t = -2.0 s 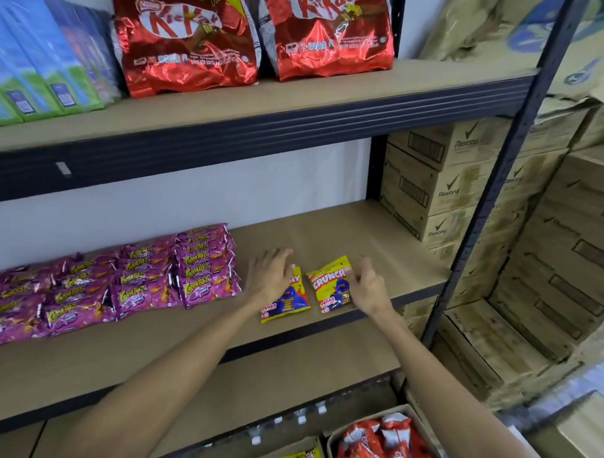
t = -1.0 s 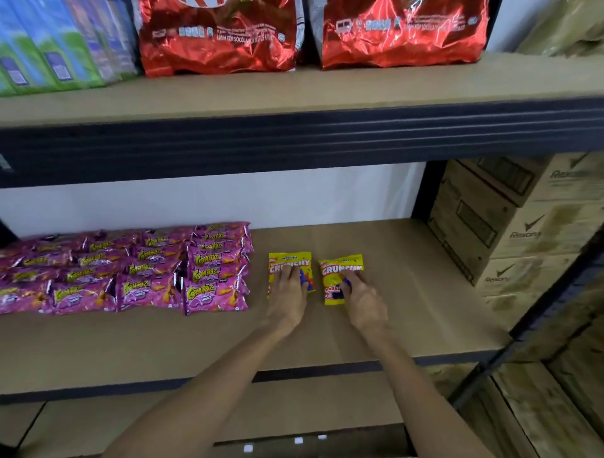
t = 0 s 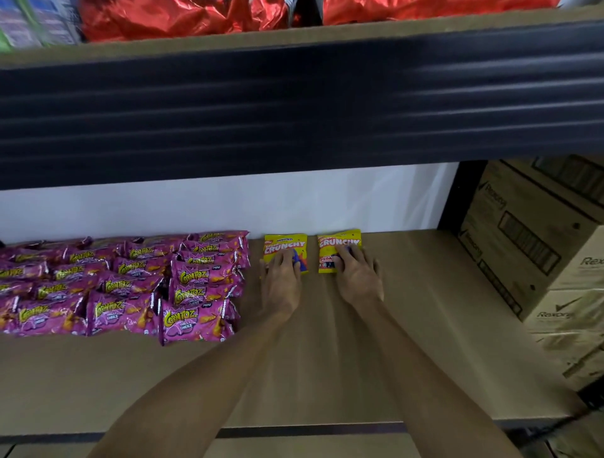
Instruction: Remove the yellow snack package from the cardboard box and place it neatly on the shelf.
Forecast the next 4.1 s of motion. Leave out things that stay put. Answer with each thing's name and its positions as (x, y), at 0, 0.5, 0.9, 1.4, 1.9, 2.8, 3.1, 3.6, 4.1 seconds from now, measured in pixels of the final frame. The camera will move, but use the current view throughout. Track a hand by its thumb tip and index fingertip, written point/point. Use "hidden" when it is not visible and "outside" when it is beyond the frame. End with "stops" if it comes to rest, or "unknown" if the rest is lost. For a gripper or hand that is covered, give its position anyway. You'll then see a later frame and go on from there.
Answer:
left hand: (294, 263)/(292, 255) (294, 265)/(291, 250) (292, 265)/(288, 249) (291, 267)/(290, 252) (302, 274)/(294, 253) (303, 275)/(295, 252) (297, 303)/(298, 284) outside outside
right hand: (338, 258)/(339, 247) (333, 258)/(339, 243) (336, 258)/(340, 241) (334, 258)/(342, 240) (326, 272)/(333, 252) (332, 272)/(336, 252) (323, 294)/(331, 275) outside/(218, 454) outside

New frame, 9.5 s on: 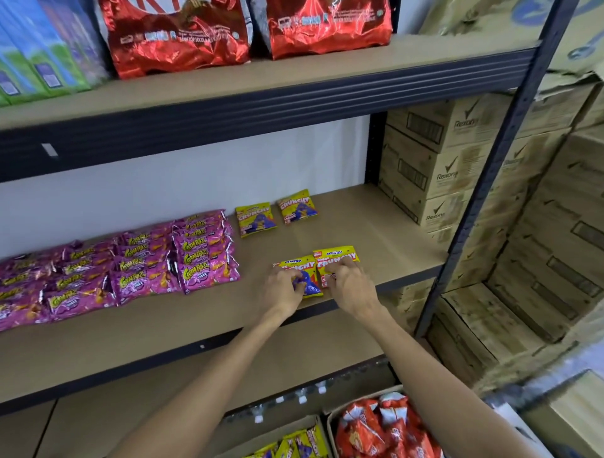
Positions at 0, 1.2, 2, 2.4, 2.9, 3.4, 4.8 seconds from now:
yellow Crunchy snack packet: (300, 277) (341, 208) (335, 200) (336, 200) (337, 196) (332, 200) (332, 200)
yellow Crunchy snack packet: (337, 263) (370, 204) (362, 196) stops
left hand: (303, 280)/(302, 274) (351, 205)/(350, 207) (345, 198)/(345, 202) (344, 197)/(341, 201) (345, 199)/(343, 200) (310, 252)/(303, 272) outside
right hand: (328, 275)/(328, 266) (372, 206)/(369, 202) (370, 199)/(363, 191) (369, 201)/(364, 189) (372, 194)/(367, 189) (320, 244)/(322, 260) outside

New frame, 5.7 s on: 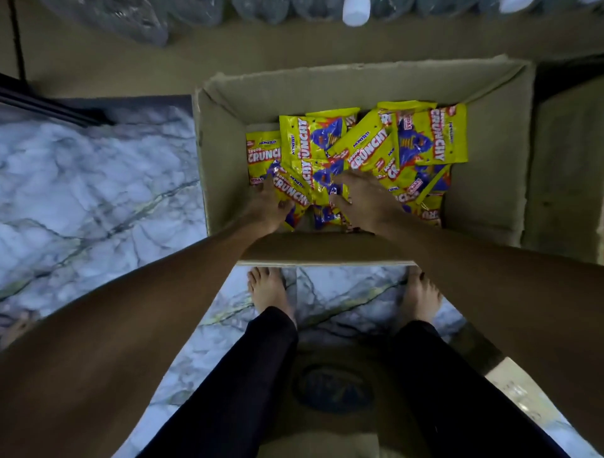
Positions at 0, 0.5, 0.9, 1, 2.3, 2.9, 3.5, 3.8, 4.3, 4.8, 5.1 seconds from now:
yellow Crunchy snack packet: (328, 181) (321, 185) (342, 181) (351, 189) hidden hidden hidden hidden hidden hidden hidden
left hand: (269, 281)/(263, 267) (256, 245)/(252, 233) (278, 200)/(273, 193) (280, 199)/(274, 188) unknown
right hand: (333, 194)/(336, 176) (324, 187)/(326, 161) (356, 181)/(366, 173) (367, 188)/(381, 176) unknown

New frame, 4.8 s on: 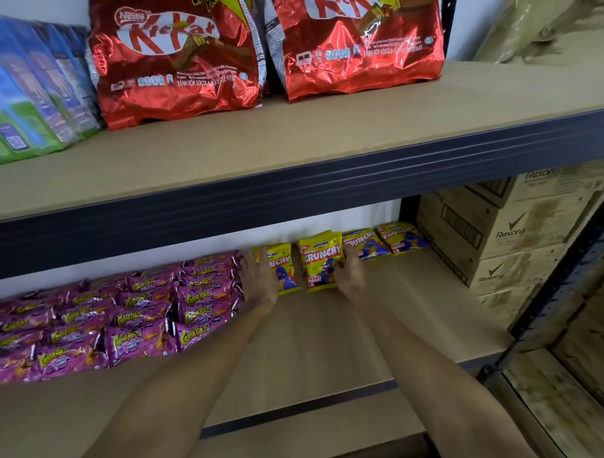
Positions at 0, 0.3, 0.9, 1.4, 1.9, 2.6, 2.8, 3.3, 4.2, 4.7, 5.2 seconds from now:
left hand: (267, 279)/(264, 251) (293, 283)/(279, 263) (293, 283)/(281, 262) (287, 281)/(281, 270) (216, 375)/(222, 397) outside outside outside outside outside outside
right hand: (337, 263)/(339, 248) (332, 257)/(339, 237) (315, 273)/(314, 256) (308, 278)/(309, 272) (240, 366)/(251, 392) outside outside outside outside outside outside

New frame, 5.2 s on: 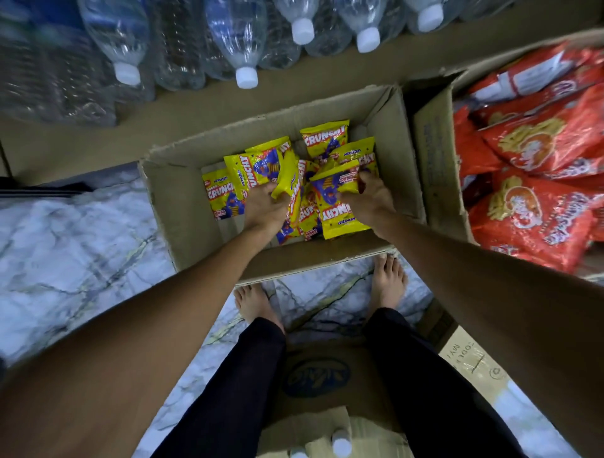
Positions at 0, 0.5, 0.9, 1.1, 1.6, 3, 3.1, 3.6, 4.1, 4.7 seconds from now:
yellow Crunchy snack packet: (290, 186) (261, 211) hidden hidden hidden hidden hidden hidden hidden hidden
yellow Crunchy snack packet: (340, 198) (368, 315) hidden hidden hidden hidden hidden hidden hidden hidden
left hand: (283, 197)/(283, 204) (249, 229)/(227, 205) unknown
right hand: (338, 191)/(360, 173) (340, 256)/(374, 206) unknown

